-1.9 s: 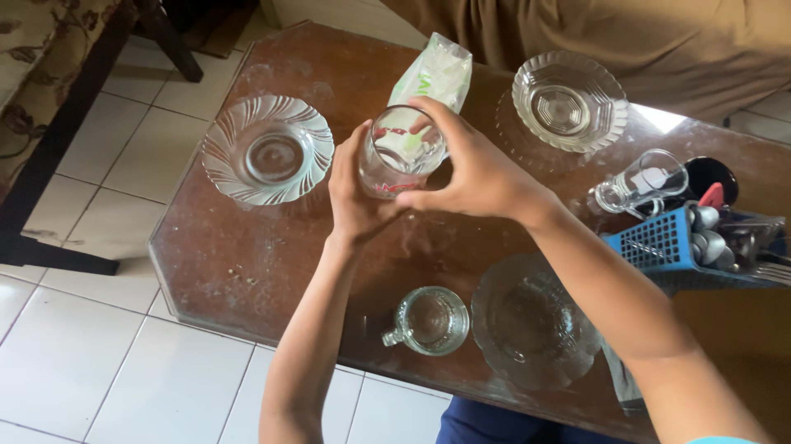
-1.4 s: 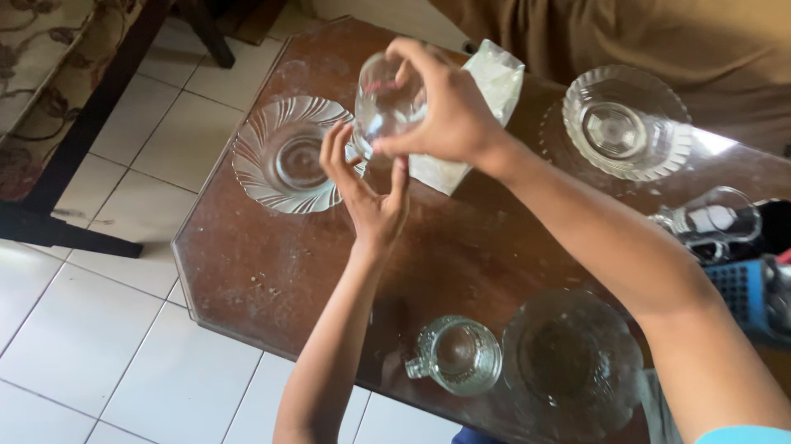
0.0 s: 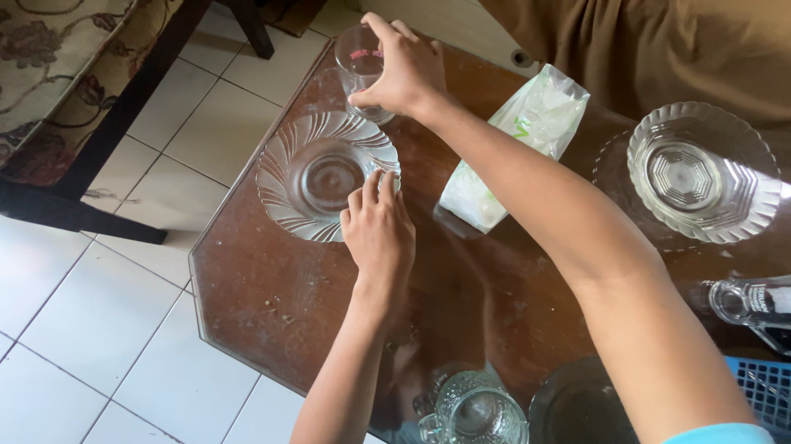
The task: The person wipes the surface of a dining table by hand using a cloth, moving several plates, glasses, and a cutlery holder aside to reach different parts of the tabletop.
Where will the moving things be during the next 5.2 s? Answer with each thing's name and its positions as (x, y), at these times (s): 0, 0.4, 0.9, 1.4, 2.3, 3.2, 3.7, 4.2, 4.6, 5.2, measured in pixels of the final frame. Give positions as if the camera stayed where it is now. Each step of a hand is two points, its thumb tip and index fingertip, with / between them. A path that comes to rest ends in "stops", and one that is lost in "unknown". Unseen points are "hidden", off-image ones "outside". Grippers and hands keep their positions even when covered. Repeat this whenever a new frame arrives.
glass mug with red print: (366, 72) (348, 67) (342, 64) (337, 78) stops
swirl-patterned glass bowl: (329, 175) (326, 177) (315, 174) (296, 164) stops
blue cutlery basket with utensils: (760, 392) (760, 392) (760, 392) (760, 392) (760, 392) (760, 392) outside outside outside outside
left hand: (396, 194)/(388, 172) (392, 197)/(387, 171) (382, 207)/(375, 170) (439, 187)/(429, 166) (552, 344)/(555, 318) outside outside outside outside/(789, 408) (762, 358)/(730, 331)
right hand: (357, 101)/(367, 22) (347, 101)/(348, 22) (338, 100)/(339, 7) (348, 37)/(376, 16) (636, 403)/(643, 356) outside outside outside outside outside

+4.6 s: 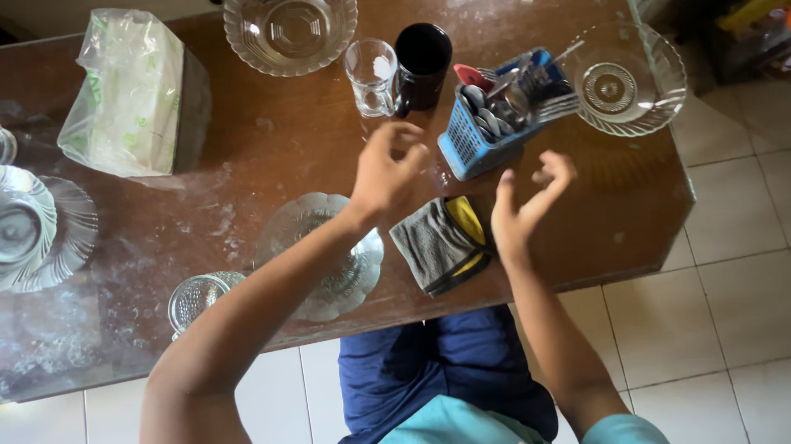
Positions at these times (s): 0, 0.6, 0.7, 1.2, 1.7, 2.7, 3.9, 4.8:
small clear glass mug: (372, 78) (370, 81) (369, 82) (365, 100) (309, 108) (324, 51) outside outside
left hand: (417, 151)/(412, 133) (389, 112)/(384, 109) (383, 113)/(382, 116) (353, 118)/(359, 126) (287, 124)/(298, 125) (264, 82)/(282, 72) outside (347, 57)/(334, 30)
right hand: (509, 174)/(550, 153) (427, 209)/(426, 205) (425, 210)/(423, 205) (419, 216)/(419, 213) (392, 204)/(389, 201) (345, 139)/(309, 5) outside (387, 13)/outside

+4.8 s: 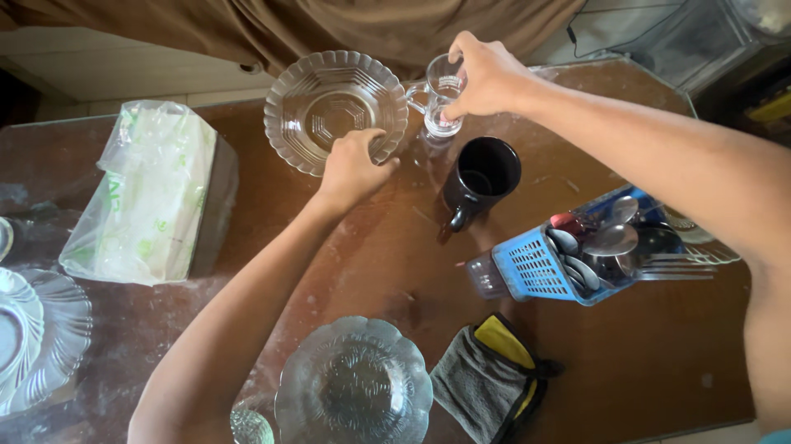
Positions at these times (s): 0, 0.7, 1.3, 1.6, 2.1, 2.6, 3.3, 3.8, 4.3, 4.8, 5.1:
black mug: (480, 178) (480, 178) (480, 178) (484, 166) (463, 173) (522, 350) (744, 376) (760, 329) (771, 323) (764, 315) (767, 311)
left hand: (394, 163)/(380, 133) (386, 166)/(382, 146) (445, 164)/(434, 158) (488, 188)/(466, 199) (455, 206)/(443, 206) outside/(508, 430) (754, 428)/(730, 381) (761, 404)/(719, 336) outside/(780, 328) outside/(775, 321) outside/(783, 323)
right hand: (445, 123)/(456, 60) (442, 115)/(461, 55) (468, 120)/(498, 26) (504, 137)/(521, 43) (694, 224)/(741, 161) outside/(636, 393) (728, 433)/outside (759, 362)/outside (776, 360)/outside (764, 347)/outside (761, 343)/outside

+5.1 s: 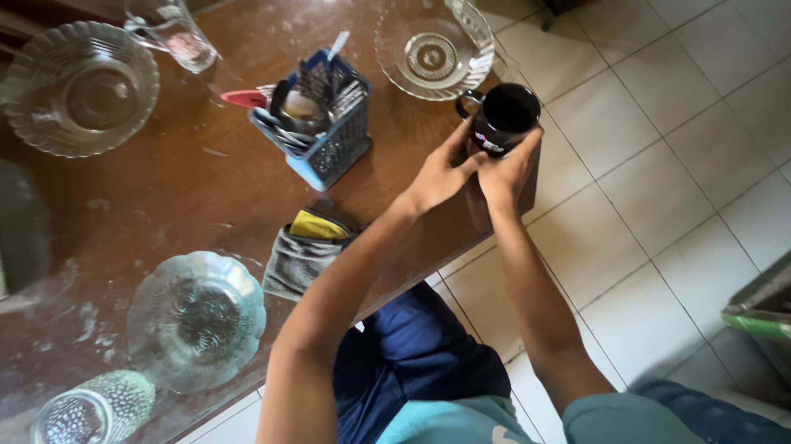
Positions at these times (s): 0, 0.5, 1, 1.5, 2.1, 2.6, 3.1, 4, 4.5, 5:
blue cutlery basket with utensils: (314, 123) (314, 123) (314, 123) (310, 111) (231, 121) (116, 158) outside outside outside outside
black mug: (504, 120) (495, 106) (495, 106) (495, 106) (495, 106) (495, 106) hidden hidden hidden hidden
left hand: (484, 156)/(472, 115) (359, 185)/(363, 174) (284, 204)/(241, 161) (259, 220)/(212, 171) (118, 271)/(68, 236) outside outside outside outside outside
right hand: (472, 139)/(527, 122) (455, 143)/(532, 118) (328, 182)/(364, 112) (300, 173)/(334, 115) (202, 188)/(202, 135) (76, 231)/(64, 178) outside outside outside outside

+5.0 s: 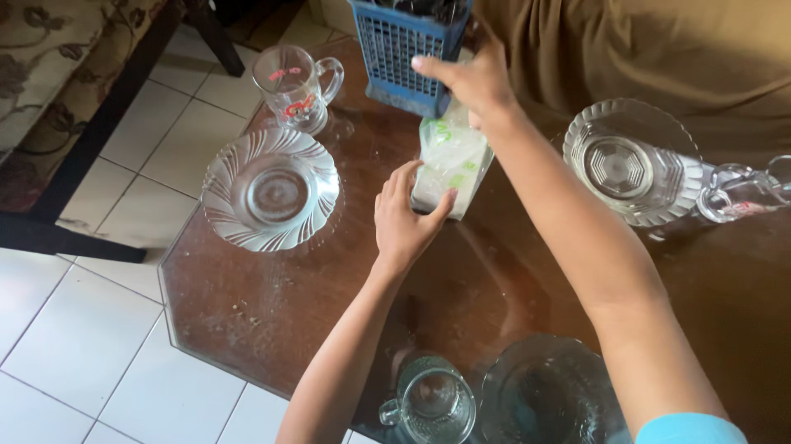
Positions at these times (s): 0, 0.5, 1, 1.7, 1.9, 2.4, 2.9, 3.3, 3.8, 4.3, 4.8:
blue cutlery basket with utensils: (408, 52) (399, 73) (389, 78) (398, 94) (394, 105) (390, 114) (396, 138) stops
plastic-wrapped tissue pack: (454, 154) (465, 155) (473, 148) (507, 168) stops
metal spoon: hidden hidden hidden hidden hidden hidden hidden hidden (398, 20) (602, 235) (740, 395)
left hand: (452, 193)/(421, 162) (423, 169)/(410, 163) (450, 182)/(436, 157) (388, 156)/(371, 146) (375, 155)/(341, 135) (368, 149)/(338, 120) (367, 103)/(339, 75) (385, 92)/(357, 52) (382, 95)/(360, 56) (373, 182)/(367, 174) outside
right hand: (415, 63)/(437, 14) (412, 91)/(423, 50) (404, 94)/(419, 47) (408, 112)/(421, 70) (408, 128)/(425, 74) (423, 138)/(440, 83) (446, 96)/(443, 83) (399, 58)/(397, 42) outside (631, 224)/(634, 211) (774, 417)/(775, 400)

